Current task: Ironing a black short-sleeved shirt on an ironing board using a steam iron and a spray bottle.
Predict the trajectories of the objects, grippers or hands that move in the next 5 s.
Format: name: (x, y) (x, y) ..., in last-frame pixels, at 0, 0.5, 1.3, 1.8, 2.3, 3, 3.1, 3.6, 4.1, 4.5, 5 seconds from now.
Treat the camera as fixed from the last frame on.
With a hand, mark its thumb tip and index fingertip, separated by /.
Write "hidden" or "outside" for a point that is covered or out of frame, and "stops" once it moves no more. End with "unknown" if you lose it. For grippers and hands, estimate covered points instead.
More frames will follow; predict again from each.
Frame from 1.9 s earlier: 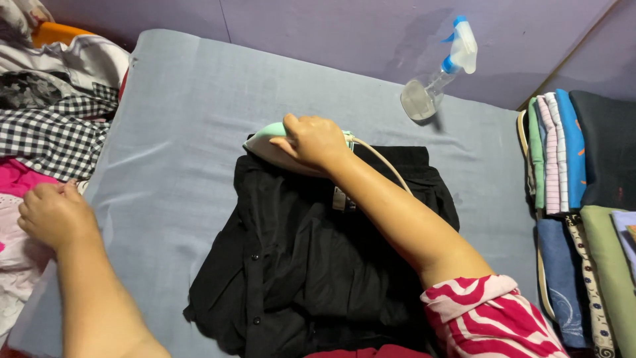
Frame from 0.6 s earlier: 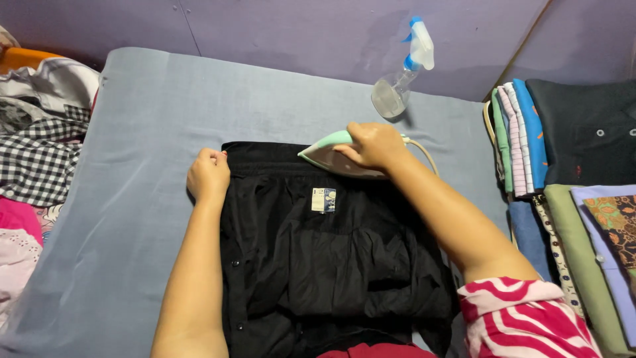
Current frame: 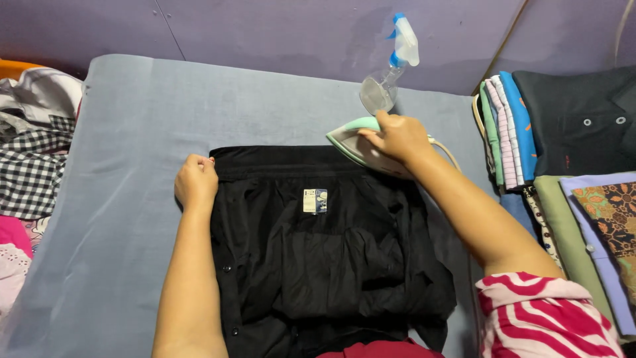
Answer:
white and mint green iron: (374, 147) (443, 135) (432, 123) (371, 191) (312, 206) (301, 206) (316, 200) (366, 196) (304, 208) (409, 189) (445, 174)
black short-sleeved button-up shirt: (326, 254) (333, 263) (338, 297) (321, 307) (300, 311) (301, 303) (301, 303) (305, 320) (320, 313) (327, 313) (333, 308)
left hand: (210, 157)/(206, 166) (220, 157)/(206, 167) (212, 247)/(219, 238) (229, 211)/(209, 222) (215, 213)/(206, 214) (201, 221)/(194, 226) (201, 221)/(194, 227) (244, 244)/(225, 225) (221, 249)/(222, 239) (223, 237)/(220, 233) (215, 219)/(211, 217)
right hand: (362, 132)/(384, 127) (455, 113)/(467, 116) (448, 109)/(466, 108) (365, 187)/(384, 173) (303, 205)/(323, 188) (287, 207)/(309, 190) (305, 199)/(326, 184) (361, 195)/(379, 179) (292, 219)/(312, 198) (400, 180)/(427, 174) (451, 160)/(473, 163)

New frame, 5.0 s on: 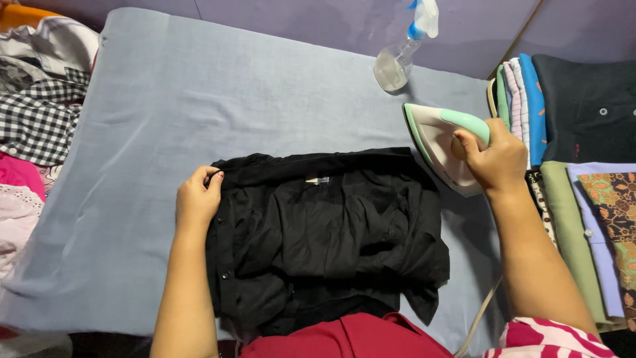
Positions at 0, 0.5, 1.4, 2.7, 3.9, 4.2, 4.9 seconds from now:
white and mint green iron: (449, 145) (322, 168) (365, 154) (433, 152) (485, 81) (482, 91) (490, 111)
black short-sleeved button-up shirt: (323, 239) (315, 242) (319, 239) (321, 240) (325, 229) stops
left hand: (220, 173)/(216, 171) (219, 167)/(213, 169) (209, 168)/(204, 175) (214, 178)/(208, 183) (341, 141)/(339, 138) (343, 134)/(337, 128) (331, 138)/(336, 165)
right hand: (456, 130)/(479, 135) (317, 170)/(344, 158) (358, 141)/(387, 136) (429, 130)/(456, 133) (502, 74)/(505, 84) (489, 108)/(501, 102) (396, 139)/(398, 131)

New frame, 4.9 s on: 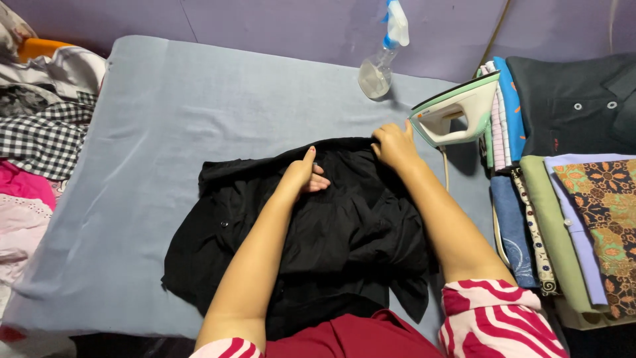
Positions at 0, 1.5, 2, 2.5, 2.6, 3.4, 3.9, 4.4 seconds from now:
black short-sleeved button-up shirt: (318, 239) (187, 239) outside (103, 157) (94, 167) (163, 204) (171, 212) (144, 220)
left hand: (314, 149)/(322, 175) outside outside outside outside (50, 126)/(40, 95) (80, 159)/(72, 131) unknown
right hand: (376, 147)/(376, 139) (346, 266)/(338, 238) (135, 304)/(118, 272) (215, 200)/(218, 167) (227, 193)/(229, 166) (348, 156)/(334, 161) (380, 161)/(379, 150) (404, 261)/(392, 240)

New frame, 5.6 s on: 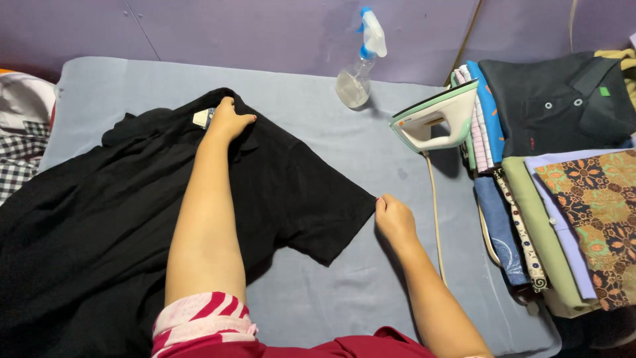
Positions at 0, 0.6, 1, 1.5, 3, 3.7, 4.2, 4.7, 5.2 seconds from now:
black short-sleeved button-up shirt: (164, 219) (171, 217) (169, 216) (163, 226) (165, 230) (164, 228) (165, 232) (168, 239) (160, 236)
left hand: (253, 119)/(233, 104) (255, 108)/(247, 100) (263, 123)/(236, 105) (238, 117)/(236, 111) (284, 150)/(273, 138) (295, 220)/(280, 179) (274, 240)/(267, 228) (329, 188)/(309, 154) (351, 189)/(326, 154)
right hand: (379, 198)/(381, 203) (371, 193)/(376, 198) (374, 196)/(380, 197) (322, 263)/(320, 246) (330, 211)/(332, 186) (318, 260)/(314, 244) (326, 263)/(323, 253) (367, 192)/(374, 195) (355, 73)/(377, 55)

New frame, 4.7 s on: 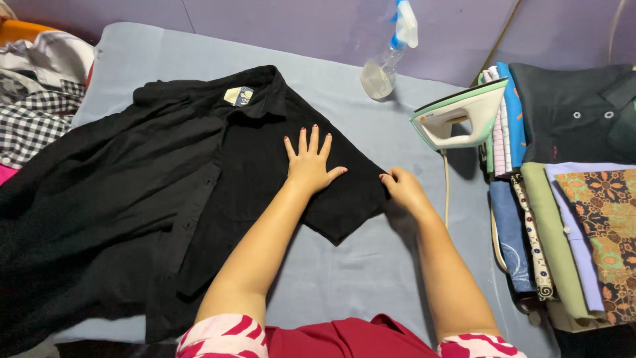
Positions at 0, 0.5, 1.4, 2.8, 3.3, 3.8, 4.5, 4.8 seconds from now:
white and mint green iron: (462, 117) (462, 117) (462, 117) (462, 117) (462, 117) (406, 159) (304, 139) (303, 134)
black short-sleeved button-up shirt: (184, 204) (177, 201) (177, 201) (177, 201) (177, 201) (178, 208) (170, 211) (170, 211)
clear spray bottle with blue and white trigger: (388, 59) (383, 43) (391, 251) (398, 56) (394, 61) stops
left hand: (344, 169)/(328, 133) (366, 172)/(345, 135) (277, 192)/(253, 169) (271, 191)/(254, 170) (261, 145)/(235, 118) (244, 100)/(236, 102) (240, 100)/(232, 106) (237, 98)/(231, 108)
right hand: (381, 177)/(387, 181) (381, 56)/(406, 40) (372, 218)/(374, 202) (399, 40)/(426, 20) (448, 139)/(474, 134) (423, 157)/(433, 138) (303, 117)/(319, 112) (299, 111)/(317, 107)

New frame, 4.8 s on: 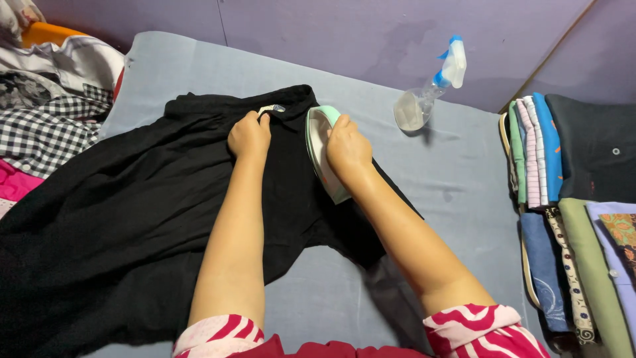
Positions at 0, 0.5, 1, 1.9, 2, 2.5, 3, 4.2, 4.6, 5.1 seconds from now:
white and mint green iron: (329, 153) (355, 182) (353, 167) (310, 152) (310, 150) (383, 219) (315, 200) (404, 234) (391, 194) (421, 232)
black short-sleeved button-up shirt: (189, 219) (190, 218) (185, 221) (187, 220) (187, 216) (186, 218) (188, 218) (208, 222) stops
left hand: (267, 114)/(259, 123) (267, 116)/(260, 126) (264, 121)/(259, 124) (259, 131)/(248, 135) (259, 138)/(248, 140) (250, 164)/(235, 158) (244, 158)/(236, 161) (365, 287)/(361, 256) (359, 272)/(354, 259) (360, 268)/(364, 262)
right hand: (327, 131)/(345, 128) (356, 163)/(372, 158) (352, 149)/(367, 141) (307, 139)/(321, 131) (307, 137)/(320, 129) (388, 209)/(398, 196) (317, 185)/(325, 177) (410, 219)/(425, 214) (396, 176)/(413, 172) (430, 217)/(444, 209)

